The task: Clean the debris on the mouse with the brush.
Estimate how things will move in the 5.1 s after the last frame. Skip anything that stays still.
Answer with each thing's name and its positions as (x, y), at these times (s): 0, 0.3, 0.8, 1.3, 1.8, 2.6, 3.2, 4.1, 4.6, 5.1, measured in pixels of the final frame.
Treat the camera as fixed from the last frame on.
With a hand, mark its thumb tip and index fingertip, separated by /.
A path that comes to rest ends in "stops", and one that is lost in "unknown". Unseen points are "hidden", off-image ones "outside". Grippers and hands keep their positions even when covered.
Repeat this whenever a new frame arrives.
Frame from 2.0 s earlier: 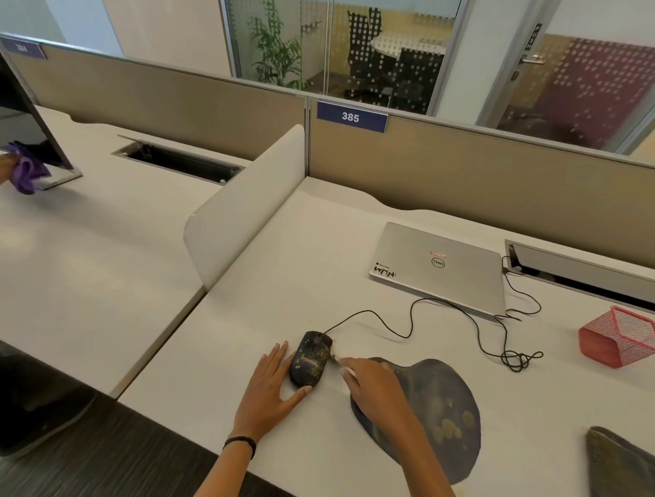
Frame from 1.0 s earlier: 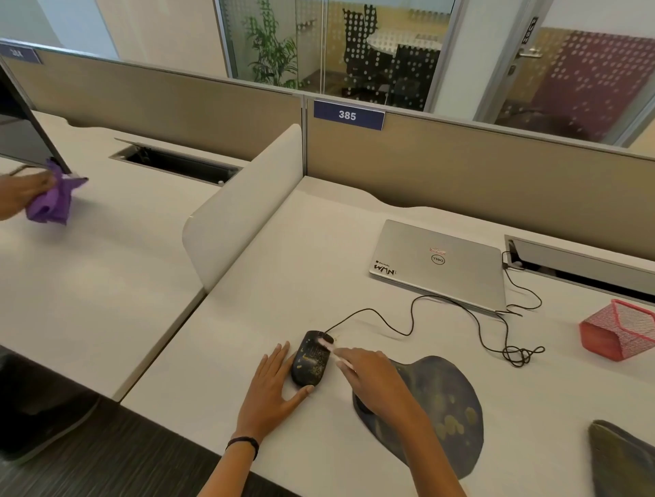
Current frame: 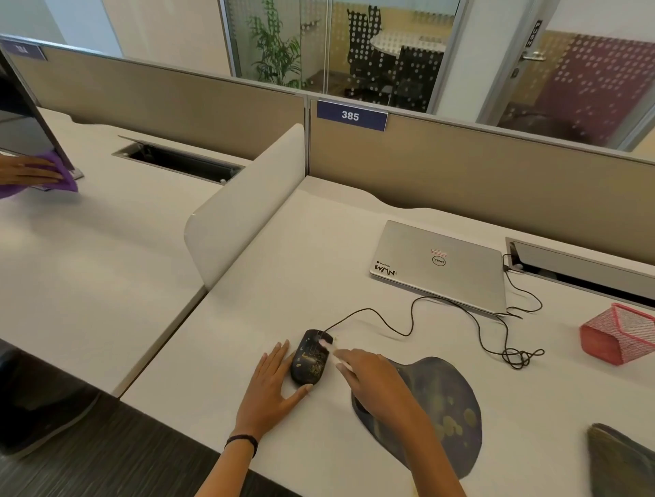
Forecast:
small white cleaning brush: (340, 358) (344, 368) (335, 363) (334, 383) (329, 388) (330, 371) (341, 348) stops
left hand: (313, 385)/(297, 343) (312, 384)/(296, 343) (312, 385)/(296, 341) (313, 385)/(296, 342) (315, 390)/(294, 342) (308, 379)/(293, 341) (308, 380)/(292, 341) (305, 375)/(294, 344) stops
right hand: (336, 356)/(325, 341) (339, 363)/(334, 353) (336, 365)/(325, 354) (336, 382)/(326, 374) (328, 383)/(318, 376) (332, 373)/(316, 362) (339, 345)/(332, 339) (334, 340)/(328, 333) (335, 339)/(324, 322) (336, 343)/(328, 335)

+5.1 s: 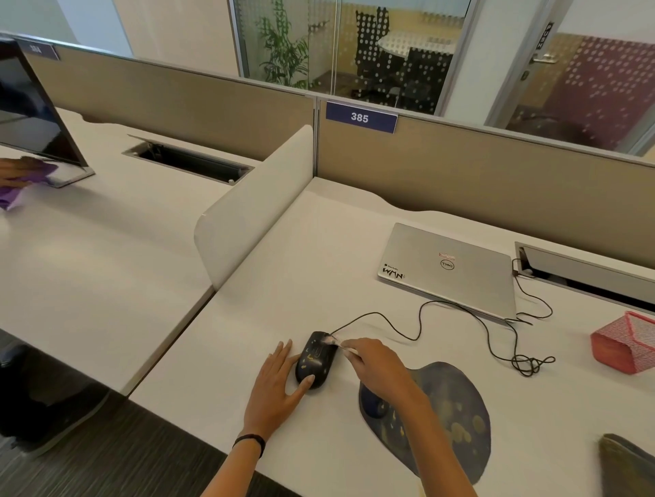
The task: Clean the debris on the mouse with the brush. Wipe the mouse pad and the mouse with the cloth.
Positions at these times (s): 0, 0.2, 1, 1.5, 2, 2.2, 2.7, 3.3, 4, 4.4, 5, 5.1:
small white cleaning brush: (346, 348) (350, 340) (346, 359) (351, 357) (350, 376) (353, 375) (347, 364) (345, 366) (412, 367) (496, 391) outside outside
left hand: (311, 375)/(303, 350) (311, 375)/(303, 351) (311, 376)/(303, 352) (310, 376)/(303, 353) (310, 376)/(302, 352) (311, 375)/(302, 352) (311, 377)/(302, 352) (311, 377)/(302, 351) (307, 372)/(294, 342) (351, 374)/(349, 352) (438, 390)/(429, 361) (440, 390)/(428, 361)
right hand: (344, 347)/(336, 338) (347, 340)/(341, 326) (346, 359)/(338, 350) (356, 363)/(344, 349) (353, 377)/(345, 372) (355, 374)/(346, 372) (350, 366)/(339, 360) (352, 369)/(339, 362) (421, 375)/(409, 361) (512, 408)/(498, 387) outside outside

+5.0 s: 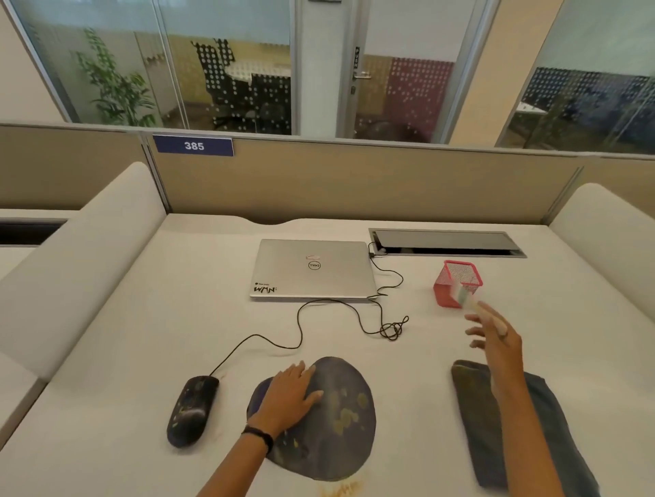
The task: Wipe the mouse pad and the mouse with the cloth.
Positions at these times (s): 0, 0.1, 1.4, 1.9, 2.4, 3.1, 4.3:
small white cleaning brush: (479, 307) (485, 293) (454, 286) stops
dark grey cloth: (524, 428) (524, 428) (516, 429) (511, 426) (490, 420) (499, 419) (299, 399)
left hand: (321, 386)/(312, 361) (323, 385)/(312, 361) (483, 422)/(472, 406) (482, 430)/(467, 405) (419, 409)/(422, 395) (279, 437)/(276, 378) (276, 429)/(273, 375)
right hand: (483, 315)/(476, 304) (492, 298)/(488, 289) (540, 423)/(571, 422) (506, 402)/(515, 400) (451, 404)/(499, 384) (483, 408)/(504, 379) (292, 397)/(275, 374)

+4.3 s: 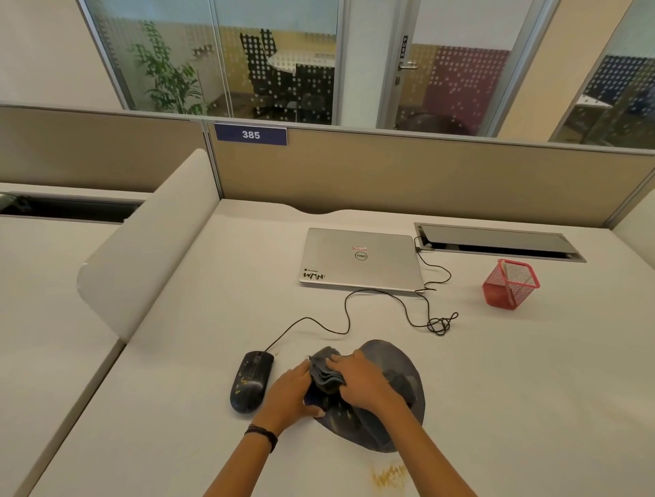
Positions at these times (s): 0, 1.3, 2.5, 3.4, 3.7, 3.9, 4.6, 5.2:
dark grey cloth: (353, 381) (359, 377) (372, 380) (377, 410) (376, 412) (371, 414) (383, 353) (382, 375)
right hand: (344, 380)/(326, 356) (357, 373)/(337, 351) (373, 372)/(351, 352) (374, 402)/(338, 400) (370, 399)/(341, 413) (367, 408)/(338, 421) (381, 338)/(381, 332) (355, 365)/(382, 340)

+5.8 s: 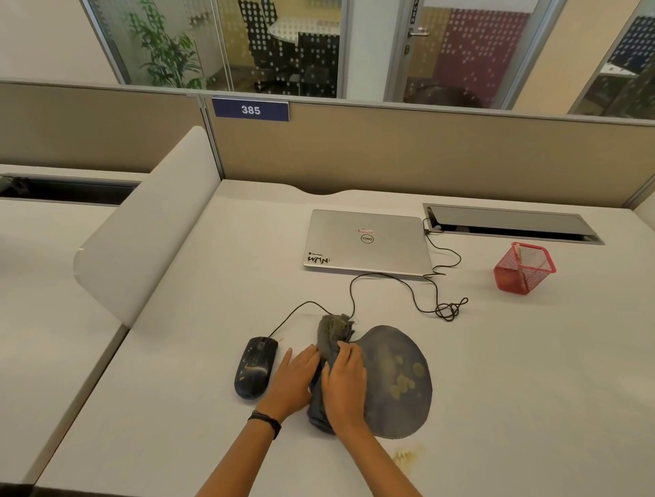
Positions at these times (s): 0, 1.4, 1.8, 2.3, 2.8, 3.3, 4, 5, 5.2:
dark grey cloth: (332, 369) (396, 361) (398, 365) (367, 366) (365, 361) (397, 359) (333, 374) (384, 369) (411, 361)
left hand: (316, 381)/(326, 348) (332, 393)/(324, 341) (332, 392)/(324, 342) (330, 393)/(322, 341) (330, 391)/(323, 340) (331, 392)/(322, 341) (326, 385)/(324, 342) (331, 393)/(322, 341) (332, 393)/(323, 340)
right hand: (323, 365)/(334, 347) (401, 353)/(402, 340) (388, 354)/(400, 341) (371, 377)/(372, 361) (358, 353)/(367, 340) (405, 352)/(406, 339) (330, 372)/(337, 352) (386, 362)/(385, 343) (413, 353)/(417, 334)

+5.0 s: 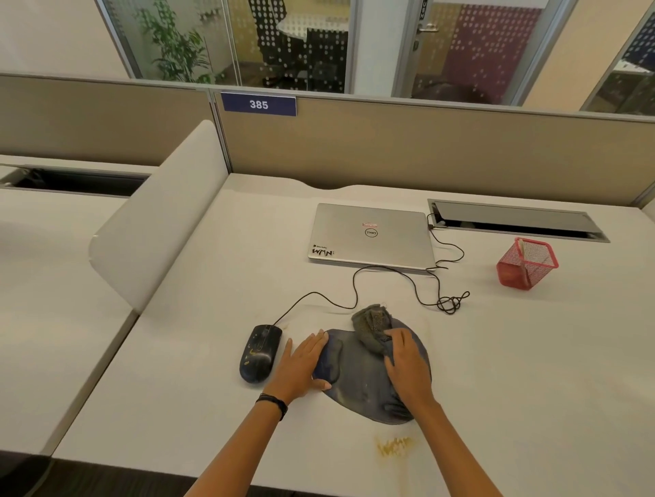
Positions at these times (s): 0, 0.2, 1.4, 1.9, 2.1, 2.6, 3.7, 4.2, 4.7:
dark grey cloth: (385, 359) (411, 351) (342, 361) (391, 337) (435, 340) (392, 346) (302, 321) (268, 317) (267, 333)
black wired mouse: (260, 354) (260, 354) (260, 354) (260, 354) (260, 354) (260, 354) (251, 352) (244, 354) (244, 360)
left hand: (333, 380)/(325, 330) (333, 380)/(325, 329) (332, 381)/(327, 329) (336, 380)/(330, 329) (336, 375)/(330, 325) (331, 371)/(325, 329) (270, 363)/(228, 341) (249, 372)/(221, 349) (250, 371)/(221, 349)
right hand: (387, 351)/(386, 333) (414, 344)/(418, 326) (340, 355)/(346, 336) (396, 332)/(399, 314) (435, 338)/(444, 323) (384, 343)/(400, 312) (288, 318)/(296, 297) (263, 311)/(260, 284) (255, 326)/(246, 313)

